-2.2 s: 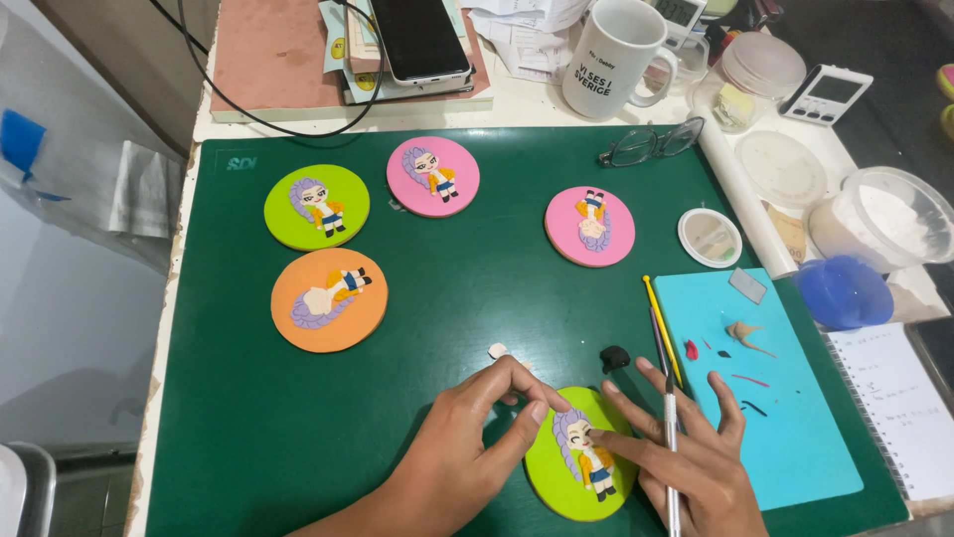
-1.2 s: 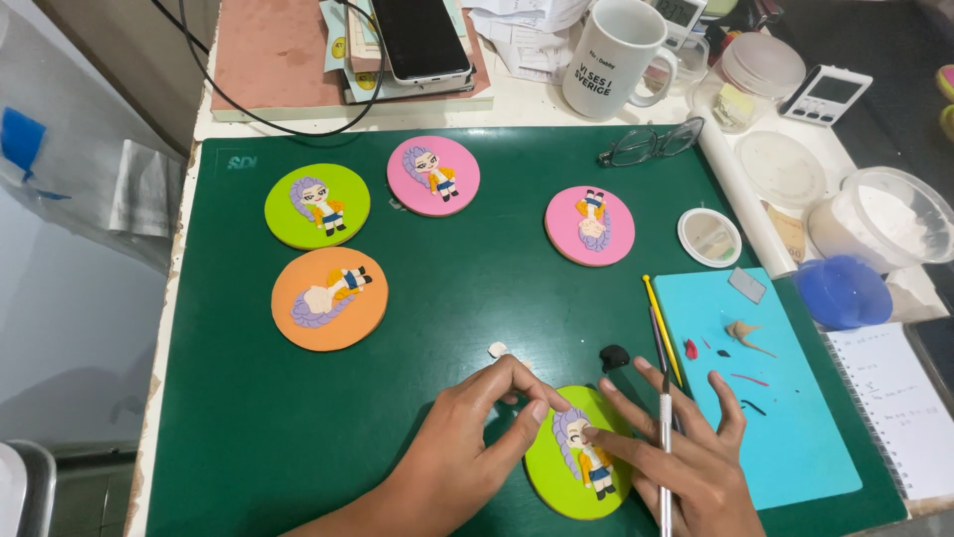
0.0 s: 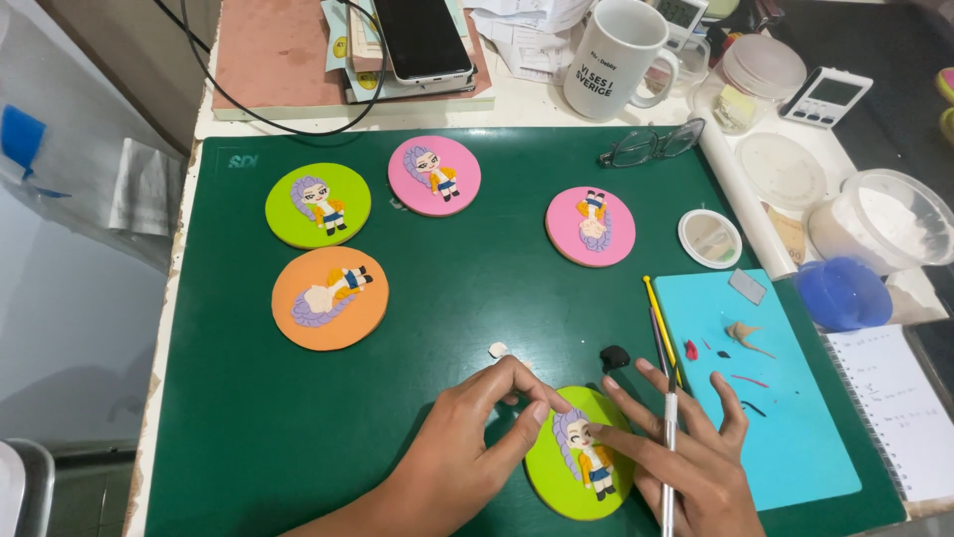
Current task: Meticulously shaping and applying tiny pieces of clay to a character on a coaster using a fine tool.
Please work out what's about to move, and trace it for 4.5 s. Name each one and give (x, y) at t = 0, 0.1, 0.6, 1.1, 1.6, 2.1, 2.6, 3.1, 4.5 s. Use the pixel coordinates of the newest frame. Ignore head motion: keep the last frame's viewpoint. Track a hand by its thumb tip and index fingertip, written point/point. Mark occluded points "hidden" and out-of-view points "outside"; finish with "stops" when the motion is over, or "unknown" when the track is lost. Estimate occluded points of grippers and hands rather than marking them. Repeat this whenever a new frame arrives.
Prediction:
silver craft knife: (669, 443) (671, 443) (663, 445) (665, 453) (665, 456) (665, 454) (671, 452) (680, 461) (694, 458)
left hand: (545, 402)/(546, 415) (546, 404)/(547, 413) (557, 418)/(563, 413) (564, 442)/(567, 439) (566, 446)/(568, 446) (565, 445)/(567, 442) (568, 435)/(570, 435) (567, 438)/(583, 436) (570, 435)/(565, 442)
right hand: (627, 457)/(591, 435) (626, 452)/(593, 442) (622, 458)/(587, 447) (585, 444)/(570, 448) (590, 443)/(573, 457) (601, 445)/(594, 462) (603, 443)/(594, 459) (632, 430)/(602, 415) (657, 433)/(612, 412)

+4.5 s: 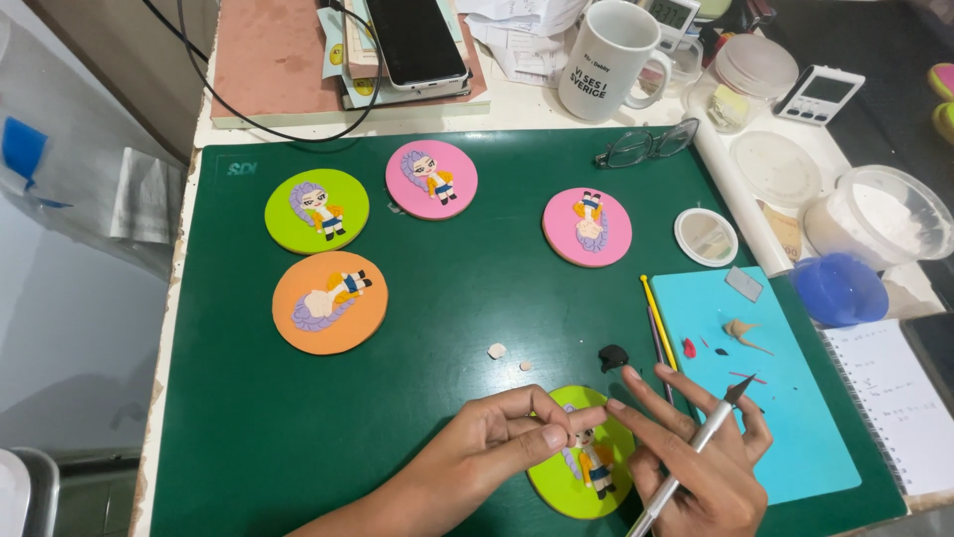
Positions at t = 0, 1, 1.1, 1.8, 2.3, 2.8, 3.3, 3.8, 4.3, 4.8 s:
silver craft knife: (690, 453) (655, 465) (655, 465) (650, 470) (687, 463) (667, 458) (668, 456) (669, 456) (678, 456) (702, 453)
left hand: (567, 433)/(562, 440) (551, 414)/(541, 418) (549, 414)/(540, 419) (551, 417)/(543, 424) (548, 419)/(558, 419) stops
right hand: (654, 430)/(609, 410) (615, 453)/(581, 437) (612, 453)/(579, 437) (605, 455)/(578, 433) (631, 465)/(604, 464) (615, 467)/(590, 463) (609, 470)/(592, 461) (612, 463)/(596, 467) (627, 462)/(605, 465) (652, 447)/(632, 453)

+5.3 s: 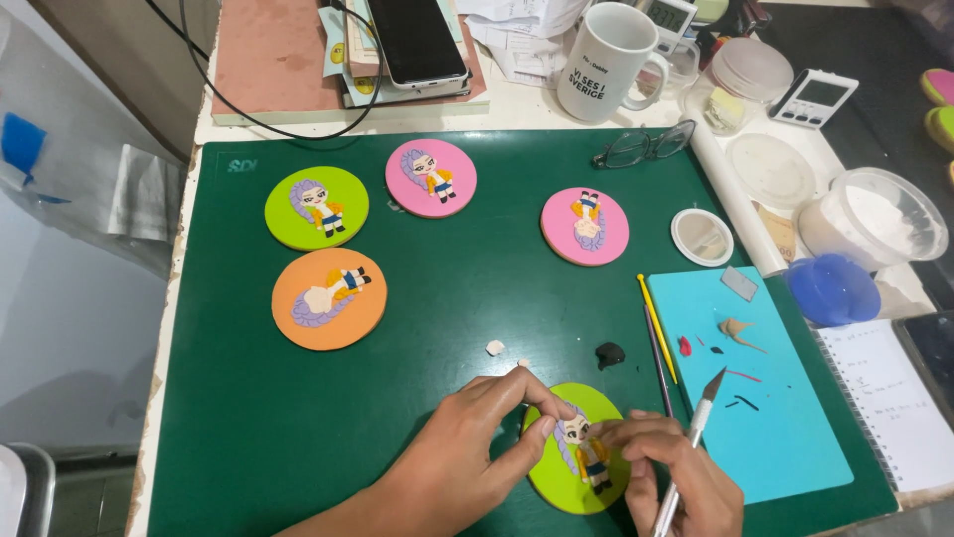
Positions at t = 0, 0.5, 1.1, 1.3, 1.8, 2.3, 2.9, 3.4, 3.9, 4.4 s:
silver craft knife: (687, 449) (683, 454) (692, 449) (664, 447) (668, 448) (656, 450) (743, 410) (694, 388) (688, 367) (667, 436)
yellow sculpting tool: (657, 328) (657, 328) (657, 328) (657, 328) (657, 328) (657, 328) (657, 328) (657, 328) (639, 332) (646, 424)
thin dark paintbrush: (662, 373) (662, 373) (662, 373) (662, 373) (662, 373) (662, 373) (662, 373) (662, 373) (623, 350) (625, 353)
left hand: (552, 423)/(556, 423) (554, 422)/(555, 426) (554, 424)/(557, 425) (553, 423)/(557, 426) (553, 421)/(557, 424) (552, 424)/(556, 424) (539, 406)/(530, 407) (492, 375)/(479, 388) (484, 378)/(496, 363) (492, 380)/(501, 354)
right hand: (638, 455)/(622, 462) (634, 458)/(614, 469) (660, 462)/(639, 474) (631, 453)/(620, 478) (637, 451)/(620, 474) (626, 465)/(606, 484) (694, 394)/(691, 384) (669, 380)/(669, 360) (658, 388)/(662, 380) (607, 434)/(609, 420)

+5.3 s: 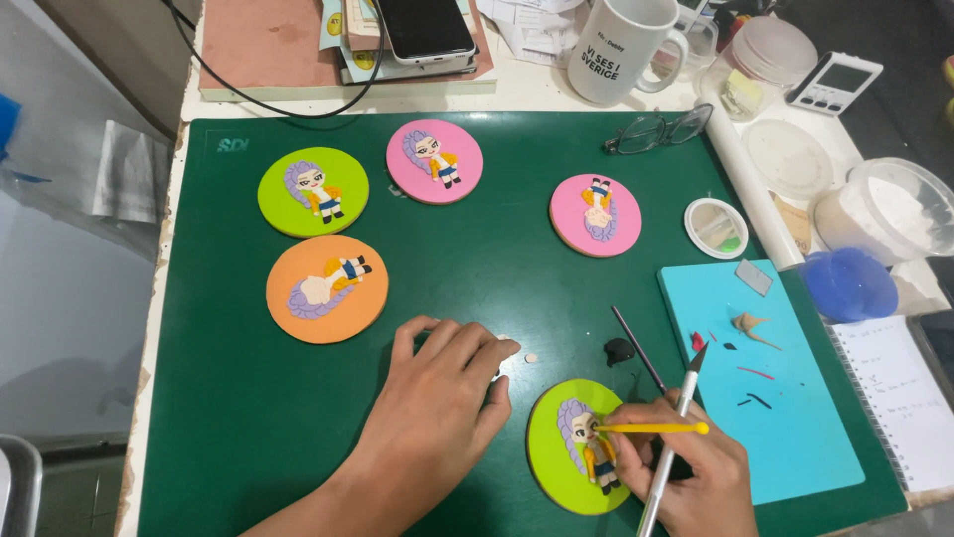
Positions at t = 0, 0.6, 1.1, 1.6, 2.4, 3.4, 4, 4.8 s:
silver craft knife: (671, 445) (668, 444) (667, 445) (663, 446) (728, 381) (624, 383) (641, 372) (636, 380)
yellow sculpting tool: (651, 428) (649, 436) (647, 452) (641, 458) (664, 324) stops
small whitish clay lump: (504, 339) (504, 339) (504, 339) (504, 339) (504, 339) (539, 382) (540, 381) (548, 393)
left hand: (503, 381)/(516, 353) (504, 383)/(519, 357) (505, 384)/(518, 358) (505, 383)/(518, 357) (485, 365)/(496, 334) (536, 380)/(529, 376) (533, 383)/(528, 375) (544, 393)/(536, 389)
right hand: (608, 440)/(612, 420) (605, 439)/(610, 424) (598, 449)/(601, 425) (598, 447)/(596, 427) (674, 377)/(685, 363) (559, 393)/(558, 381) (582, 381)/(588, 382) (576, 389)/(586, 393)

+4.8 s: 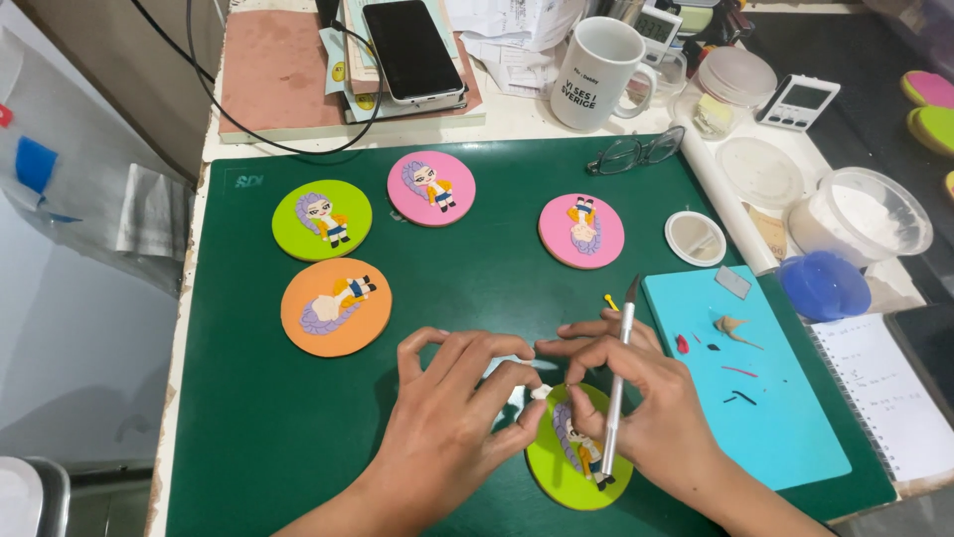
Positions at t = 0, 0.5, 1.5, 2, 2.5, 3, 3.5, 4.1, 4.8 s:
silver craft knife: (619, 376) (623, 376) (620, 386) (621, 389) (626, 382) (631, 382) (641, 413) (659, 441) (647, 434)
small whitish clay lump: (540, 392) (556, 414) (543, 394) stops
left hand: (535, 391)/(527, 386) (548, 414)/(546, 406) (536, 392)/(534, 385) stops
right hand: (565, 388)/(573, 390) (563, 384)/(571, 384) (557, 393)/(553, 390) (558, 394)/(560, 395) (569, 390)/(570, 391) (569, 391)/(576, 395) (582, 414)/(584, 419) (597, 428)/(597, 437) (599, 423)/(596, 428)

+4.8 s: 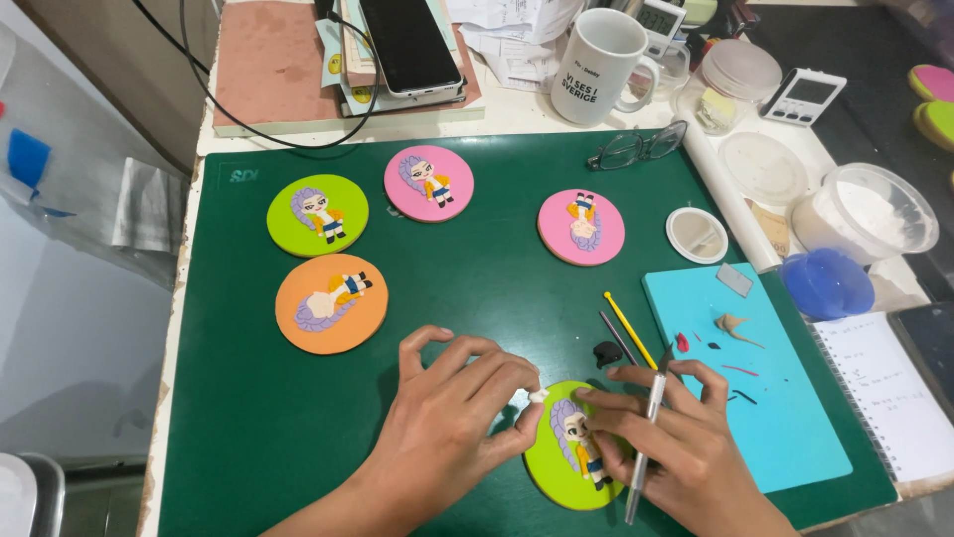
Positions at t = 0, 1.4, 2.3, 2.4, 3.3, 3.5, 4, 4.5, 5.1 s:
right hand: (598, 422)/(594, 428) (588, 443)/(579, 434) (596, 440)/(586, 444) (599, 438)/(596, 439) stops

